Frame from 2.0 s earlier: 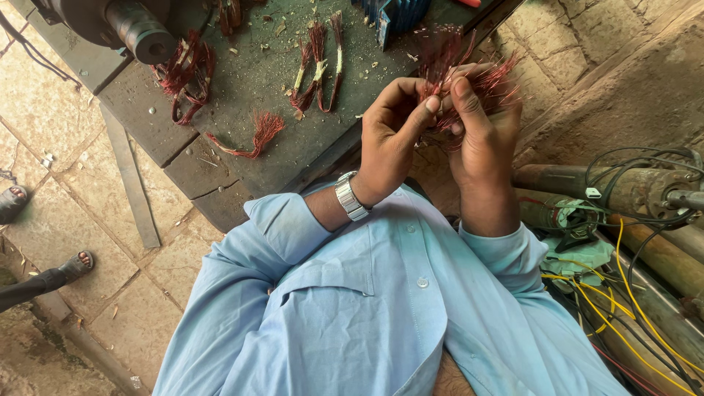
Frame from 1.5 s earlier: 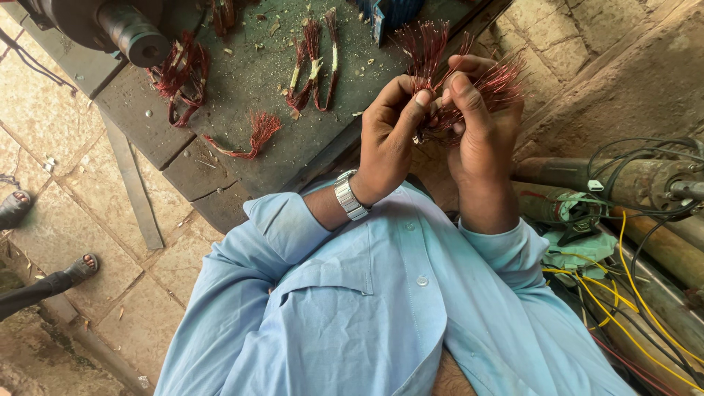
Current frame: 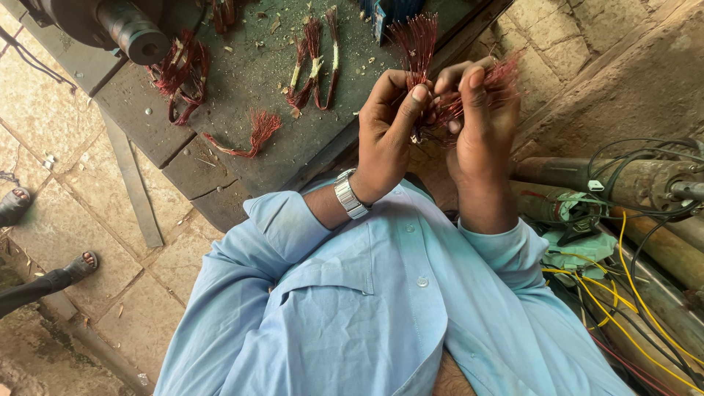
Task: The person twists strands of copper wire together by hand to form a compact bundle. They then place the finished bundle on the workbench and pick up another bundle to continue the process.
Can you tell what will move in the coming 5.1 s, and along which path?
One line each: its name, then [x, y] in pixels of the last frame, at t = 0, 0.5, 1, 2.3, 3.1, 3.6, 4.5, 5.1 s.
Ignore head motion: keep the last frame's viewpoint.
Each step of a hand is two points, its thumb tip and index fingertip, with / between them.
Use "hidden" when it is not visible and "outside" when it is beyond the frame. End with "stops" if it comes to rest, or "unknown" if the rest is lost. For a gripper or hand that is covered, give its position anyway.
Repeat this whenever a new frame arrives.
left hand: [419, 90]/[422, 90] [435, 102]/[430, 97] [429, 96]/[432, 91] [434, 97]/[427, 94] [432, 95]/[427, 96] [428, 92]/[431, 92] [423, 87]/[430, 92] [429, 92]/[429, 93]
right hand: [473, 75]/[457, 86] [457, 82]/[458, 75] [456, 84]/[456, 78] [451, 85]/[459, 65] [454, 84]/[461, 78] [450, 83]/[456, 74] [463, 78]/[456, 76] [448, 93]/[457, 89]

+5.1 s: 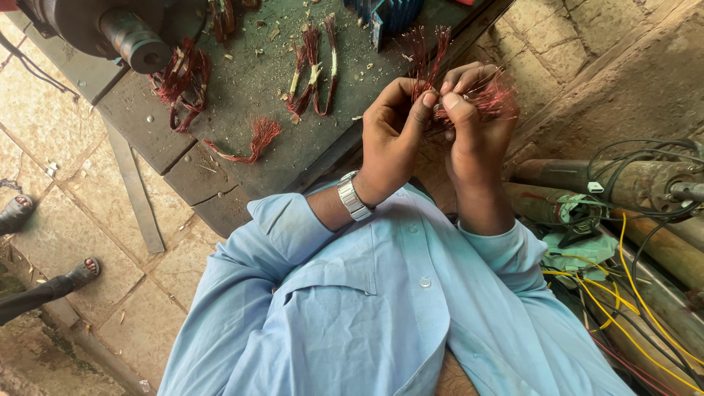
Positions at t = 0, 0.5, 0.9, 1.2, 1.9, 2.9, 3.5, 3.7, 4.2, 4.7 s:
frayed red copper wire bundle: [448, 95] [456, 94] [455, 94] [455, 94] [458, 99] [462, 95] stops
left hand: [432, 96]/[432, 97] [442, 99]/[436, 100] [439, 98]/[433, 100] [438, 98]/[432, 100] [440, 102]/[443, 104] [445, 103]/[436, 106] [446, 102]/[435, 107] [446, 104]/[434, 108] [437, 96]/[438, 97] [440, 98]/[443, 97]
right hand: [452, 98]/[460, 93] [458, 86]/[467, 75] [465, 83]/[465, 81] [461, 83]/[463, 76] [473, 86]/[468, 79] [458, 88]/[467, 79] [464, 83]/[469, 76] [465, 83]/[470, 76] [477, 84]/[472, 80] [460, 91]/[474, 74]

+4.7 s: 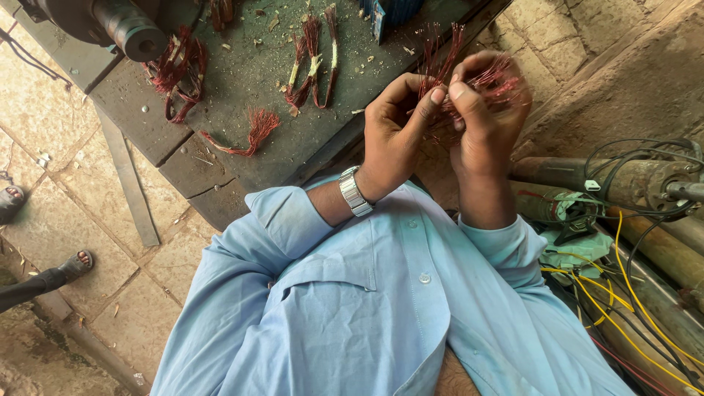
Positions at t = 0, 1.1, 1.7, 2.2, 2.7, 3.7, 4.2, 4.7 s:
frayed red copper wire bundle: [458, 88] [451, 94] [449, 95] [450, 96] [446, 94] [451, 93] [454, 88] [441, 96]
left hand: [439, 93]/[442, 93] [427, 86]/[433, 85] [425, 83]/[434, 83] [430, 88]/[435, 88] [422, 84]/[424, 84] [431, 87]/[433, 88] [438, 89]/[434, 87] [427, 92]/[430, 91]
right hand: [460, 86]/[473, 68] [481, 79]/[474, 69] [466, 76]/[459, 74] [466, 70]/[470, 61] [468, 70]/[466, 71] [463, 76]/[472, 68] [452, 75]/[459, 63] [454, 81]/[452, 84]

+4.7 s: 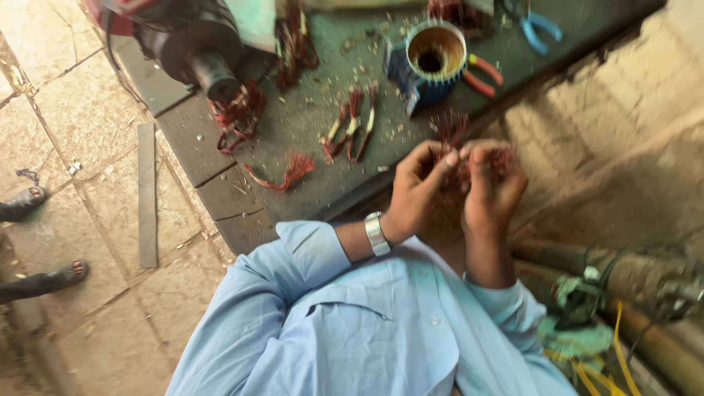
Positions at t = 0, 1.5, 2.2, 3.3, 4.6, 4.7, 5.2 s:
frayed red copper wire bundle: [464, 163] [441, 179] [435, 185] [419, 151] [457, 183] [457, 184] [464, 187]
left hand: [453, 158]/[455, 158] [423, 164]/[425, 169] [410, 163]/[413, 168] [391, 127]/[395, 132] [444, 181]/[445, 175] [446, 183]/[448, 176] [449, 184]/[448, 178]
right hand: [478, 153]/[475, 155] [469, 171]/[457, 160] [457, 174]/[442, 187] [450, 196]/[433, 155] [459, 170]/[469, 169] [462, 176]/[467, 167] [458, 177]/[459, 171]

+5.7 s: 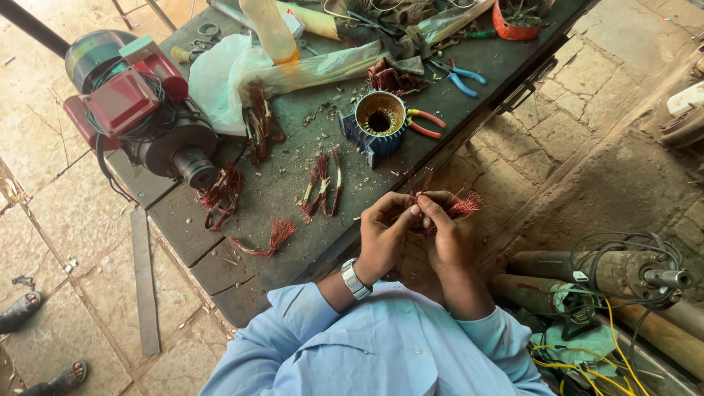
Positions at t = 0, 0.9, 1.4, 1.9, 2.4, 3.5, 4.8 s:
frayed red copper wire bundle: [433, 207] [428, 204] [433, 207] [441, 215] [444, 213] [456, 208] [454, 206]
left hand: [417, 208]/[419, 206] [411, 204]/[413, 203] [419, 214]/[417, 210] [424, 216]/[427, 215] [425, 216]/[427, 213] [432, 207]/[433, 203] [429, 200]/[428, 195]
right hand: [426, 200]/[424, 197] [423, 201]/[419, 199] [427, 201]/[425, 201] [435, 210]/[432, 208] [436, 211]/[433, 206] [458, 204]/[462, 209] [445, 204]/[447, 197]

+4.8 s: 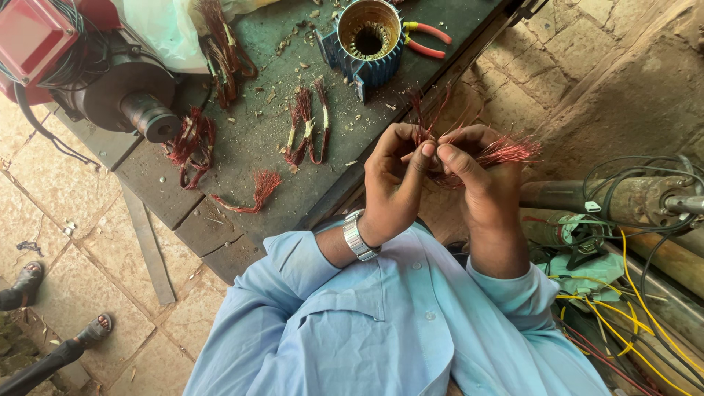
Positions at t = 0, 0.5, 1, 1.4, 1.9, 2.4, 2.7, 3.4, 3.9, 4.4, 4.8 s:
frayed red copper wire bundle: [460, 152] [462, 152] [471, 151] [468, 148] [470, 147] [473, 148] [475, 150] [466, 154] [468, 149] [469, 150] [461, 147]
left hand: [428, 146]/[428, 141] [432, 147]/[430, 141] [443, 154]/[438, 149] [435, 148]/[433, 142] [437, 151]/[437, 144] [445, 153]/[441, 151] [448, 157]/[443, 157] [441, 151]/[435, 152] [440, 153]/[435, 153] [442, 152]/[437, 152] [431, 146]/[433, 143]
right hand: [448, 149]/[450, 141] [453, 144]/[469, 147] [455, 140]/[458, 133] [459, 139]/[461, 131] [463, 138]/[464, 130] [461, 139]/[475, 126] [467, 133]/[477, 118] [486, 139]/[483, 134] [453, 138]/[467, 126] [454, 133]/[468, 129] [465, 140]/[472, 132]

